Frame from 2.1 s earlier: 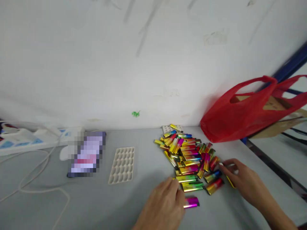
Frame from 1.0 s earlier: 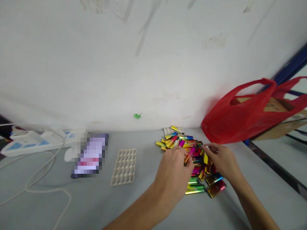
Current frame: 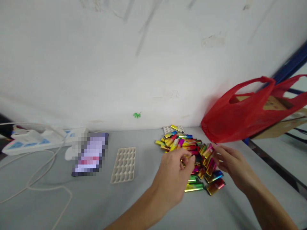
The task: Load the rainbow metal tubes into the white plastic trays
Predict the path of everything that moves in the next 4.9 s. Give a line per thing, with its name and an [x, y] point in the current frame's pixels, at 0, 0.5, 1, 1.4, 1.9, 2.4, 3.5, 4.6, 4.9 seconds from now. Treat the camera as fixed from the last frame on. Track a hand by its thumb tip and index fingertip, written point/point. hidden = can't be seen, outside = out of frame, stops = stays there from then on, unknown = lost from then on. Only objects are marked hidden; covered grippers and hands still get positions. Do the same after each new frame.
white plastic tray: [124, 165] [124, 165] [124, 165] [124, 165] [124, 165] [124, 165] [127, 159] [142, 177] [142, 181]
red and gold metal tube: [216, 187] [216, 187] [214, 186] [218, 197] [200, 158] [189, 149] hidden hidden hidden
left hand: [194, 158]/[198, 162] [166, 159]/[170, 162] [162, 161]/[166, 163] [161, 163]/[165, 165] [167, 174]/[172, 177] [167, 172]/[171, 175] [127, 163]/[136, 150] [139, 165]/[143, 157] [139, 166]/[143, 159]
right hand: [210, 144]/[211, 154] [206, 147]/[206, 150] [215, 174]/[215, 174] [217, 202]/[218, 199] [197, 160]/[198, 157] [188, 152]/[188, 151] [138, 175]/[135, 177] [148, 167]/[143, 164] [143, 169]/[139, 165]

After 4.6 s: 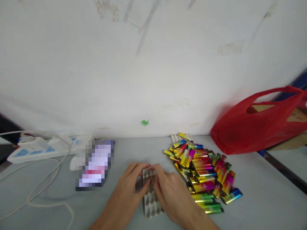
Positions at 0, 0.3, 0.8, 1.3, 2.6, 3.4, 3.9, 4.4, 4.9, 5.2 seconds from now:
white plastic tray: [152, 192] [151, 198] [156, 201] [156, 195] [148, 173] [154, 193] stops
yellow-gold metal tube: [185, 137] [185, 137] [185, 137] [185, 137] [185, 137] [185, 137] [183, 135] [175, 139] [171, 141] [170, 141]
left hand: [147, 178]/[152, 169] [147, 179]/[152, 171] [150, 180]/[153, 167] [150, 174]/[151, 163] [142, 161]/[142, 153] [150, 174]/[155, 169] [151, 179]/[156, 172] stops
right hand: [157, 180]/[152, 176] [152, 183]/[148, 178] [159, 175]/[153, 165] [159, 166]/[156, 171] [151, 174]/[155, 185] [186, 136]/[188, 137] [184, 136]/[183, 135] [177, 142]/[176, 142] [181, 145]/[175, 148] [179, 147]/[174, 149]

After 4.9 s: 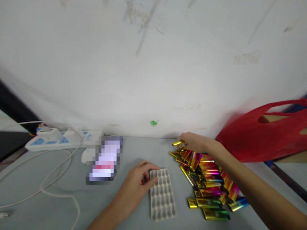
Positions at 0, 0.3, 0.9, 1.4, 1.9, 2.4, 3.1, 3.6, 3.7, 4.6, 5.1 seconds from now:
blue and gold metal tube: hidden hidden hidden hidden [157, 164] [149, 166] [145, 171] [149, 174] [149, 176] [160, 166] [155, 173]
yellow-gold metal tube: [178, 143] [176, 143] [181, 141] [183, 134] [177, 178] [166, 170] [203, 147] [199, 145] stops
left hand: [157, 178]/[161, 172] [157, 178]/[161, 172] [157, 179]/[161, 172] [156, 170]/[157, 164] [155, 162]/[156, 162] [156, 162]/[152, 161] [155, 160]/[153, 162] [152, 166]/[156, 159] [152, 168]/[156, 160] [149, 170]/[152, 161] [160, 186]/[157, 175]
right hand: [187, 148]/[181, 150] [185, 150]/[180, 151] [187, 148]/[181, 144] [179, 136]/[180, 135] [160, 168]/[165, 171] [153, 184]/[158, 164] [206, 148]/[207, 151] [184, 151]/[182, 150] [172, 159]/[169, 154] [160, 170]/[160, 163] [154, 179]/[150, 170]

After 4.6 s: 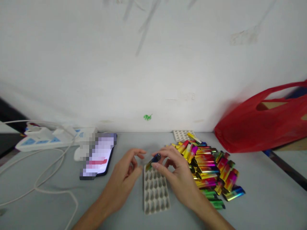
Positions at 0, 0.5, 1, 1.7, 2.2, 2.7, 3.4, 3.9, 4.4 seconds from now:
blue and gold metal tube: [153, 161] [148, 167] [145, 168] stops
green and gold metal tube: hidden [171, 148] [167, 152] [163, 157] [162, 150] [161, 160] [153, 164] [150, 168] [150, 168]
left hand: [142, 165]/[146, 156] [154, 180]/[152, 170] [154, 176]/[152, 164] [154, 176]/[152, 165] [154, 176]/[153, 165] [154, 177]/[152, 165] [155, 177]/[153, 165] [154, 176]/[153, 168] [154, 174]/[152, 169]
right hand: [152, 164]/[152, 158] [147, 174]/[143, 165] [160, 161]/[158, 151] [165, 157]/[163, 154] [162, 154]/[162, 150] [154, 164]/[154, 163] [151, 170]/[149, 167] [154, 170]/[151, 154] [176, 156]/[169, 145]

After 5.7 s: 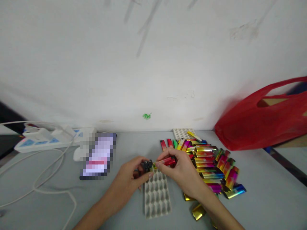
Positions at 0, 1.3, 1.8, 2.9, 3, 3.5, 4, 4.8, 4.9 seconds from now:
red and gold metal tube: [164, 164] [162, 161] [157, 162] [155, 166] stops
gold tube with black tip: hidden hidden hidden [169, 152] [168, 154] [162, 161] [161, 162] [159, 167] [159, 167]
right hand: [157, 164]/[159, 163] [156, 160]/[155, 164] [153, 162]/[153, 167] [167, 157]/[166, 145] [164, 161]/[163, 149] [158, 162]/[159, 152] [158, 163]/[156, 153] [160, 161]/[156, 158] [170, 150]/[165, 150]

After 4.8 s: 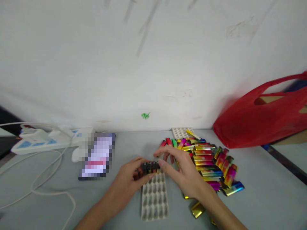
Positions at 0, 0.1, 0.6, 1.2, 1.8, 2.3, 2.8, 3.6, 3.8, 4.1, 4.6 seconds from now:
blue and gold metal tube: [145, 168] [145, 167] [145, 168] [145, 168] [145, 168] [145, 168] [145, 168] [145, 168] [145, 167] [144, 168] [138, 180]
green and gold metal tube: [149, 167] [149, 167] [149, 168] [149, 167] [149, 168] [149, 167] [149, 168] [149, 168] [149, 168] [149, 168] [143, 176]
red and gold metal tube: [153, 167] [154, 167] [154, 167] [154, 166] [153, 167] [154, 167] [154, 167] [153, 167] [153, 167] [153, 167] [147, 172]
gold tube with black tip: [158, 166] [159, 166] [158, 166] [159, 166] [158, 166] [158, 166] [158, 166] [158, 166] [158, 166] [158, 167] [151, 169]
pink and gold metal tube: hidden hidden [179, 147] [174, 145] [167, 161] [170, 162] [166, 161] [163, 166] [164, 166] [163, 166] [155, 166]
red and gold metal tube: [168, 142] [168, 142] [168, 142] [168, 142] [168, 142] [168, 142] [168, 142] [168, 142] [168, 146] [172, 154] [171, 153]
left hand: [156, 173]/[154, 171] [156, 174]/[154, 171] [156, 173]/[154, 172] [156, 173]/[154, 171] [156, 173]/[153, 171] [155, 174]/[153, 172] [156, 173]/[154, 171] [154, 175]/[154, 167] [154, 176]/[154, 167] [154, 176]/[153, 169] [148, 181]/[152, 165]
right hand: [159, 160]/[155, 157] [168, 149]/[164, 149] [175, 148]/[178, 140] [169, 150]/[170, 139] [160, 153]/[161, 152] [163, 147]/[157, 147] [165, 148]/[159, 151] [170, 151]/[166, 141] [167, 154]/[164, 144] [168, 152]/[165, 152] [171, 157]/[164, 154]

